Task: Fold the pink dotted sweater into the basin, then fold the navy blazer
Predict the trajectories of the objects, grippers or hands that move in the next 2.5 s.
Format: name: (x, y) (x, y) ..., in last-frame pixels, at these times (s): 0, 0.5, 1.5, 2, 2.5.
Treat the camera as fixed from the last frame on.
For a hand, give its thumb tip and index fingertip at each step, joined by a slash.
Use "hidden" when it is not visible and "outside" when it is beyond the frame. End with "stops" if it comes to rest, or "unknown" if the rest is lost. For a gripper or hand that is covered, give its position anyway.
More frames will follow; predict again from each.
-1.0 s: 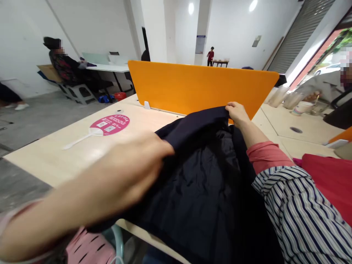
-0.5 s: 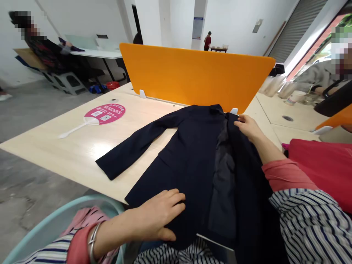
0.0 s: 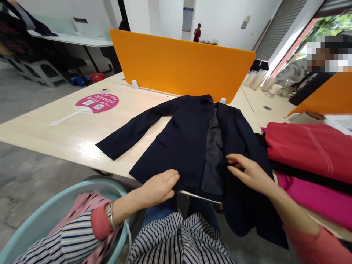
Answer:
left hand: (171, 186)/(180, 177) (188, 198)/(192, 182) (200, 196)/(203, 193) (203, 207)/(206, 189) (203, 196)/(204, 185)
right hand: (230, 164)/(227, 156) (233, 206)/(237, 183) (242, 202)/(241, 205) (239, 206)/(235, 204) (246, 203)/(250, 209)

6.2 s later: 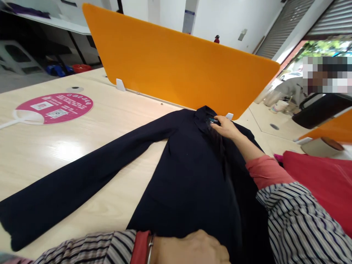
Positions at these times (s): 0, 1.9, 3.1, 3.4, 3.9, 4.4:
navy blazer: (212, 183) (213, 198) (213, 191) (211, 194) (215, 199) (221, 202)
left hand: outside (220, 251)/(223, 251) (216, 252)/(216, 254) (217, 253)/(215, 250) outside (151, 228)/(157, 222)
right hand: (211, 126)/(212, 121) (276, 255)/(265, 245) (243, 161)/(243, 155) (215, 196)/(214, 182) (218, 197)/(217, 185) (225, 192)/(222, 186)

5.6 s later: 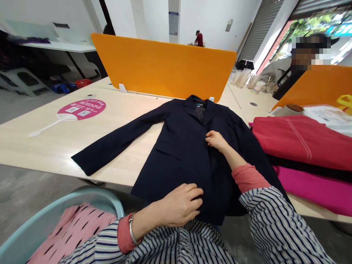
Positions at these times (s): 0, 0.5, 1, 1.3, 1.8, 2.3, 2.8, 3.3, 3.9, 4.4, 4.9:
left hand: (198, 215)/(201, 206) (200, 209)/(204, 193) (199, 201)/(199, 195) (195, 217)/(197, 194) (192, 203)/(190, 200) (192, 224)/(206, 197) (195, 215)/(205, 188) (232, 164)/(231, 157) (230, 165)/(228, 153) stops
right hand: (207, 139)/(206, 135) (203, 123)/(206, 124) (202, 117)/(203, 116) (207, 120)/(208, 118) (237, 176)/(237, 170) (244, 181)/(246, 176) (265, 190)/(266, 198) (248, 213)/(245, 189) (266, 219)/(262, 215) (287, 213)/(301, 214) outside

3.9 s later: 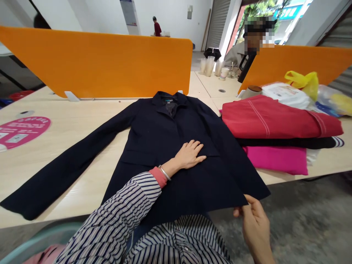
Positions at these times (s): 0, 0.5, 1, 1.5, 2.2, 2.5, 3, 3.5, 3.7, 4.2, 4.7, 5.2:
navy blazer: (173, 150) (173, 150) (174, 151) (165, 152) (174, 155) (173, 151) (175, 150) (178, 146) (179, 148) (172, 152) (171, 150) (176, 146)
left hand: (206, 157)/(203, 146) (206, 159)/(204, 147) (206, 159)/(205, 147) (207, 160)/(204, 148) (183, 133)/(182, 129) (161, 124)/(159, 127) (159, 110)/(158, 107) (162, 120)/(160, 117) (143, 122)/(142, 117) (42, 194)/(30, 197) outside (170, 53)/(169, 42)
right hand: (241, 200)/(239, 196) (259, 187)/(270, 183) (341, 91)/(325, 88) (175, 59)/(175, 60) (213, 123)/(210, 122) (211, 111)/(204, 106) (209, 109)/(208, 108) (192, 125)/(192, 120) (193, 123)/(193, 118) (162, 125)/(163, 118) (159, 135)/(160, 129) (158, 135)/(158, 130)

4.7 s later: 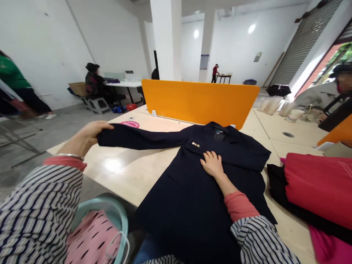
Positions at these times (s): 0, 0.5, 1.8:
navy blazer: (209, 180) (217, 179) (210, 182)
left hand: (115, 128)/(111, 127) (239, 98)/(240, 90) (197, 143)/(196, 137)
right hand: (202, 159)/(204, 153) (201, 159)/(202, 154) (249, 158)/(256, 157)

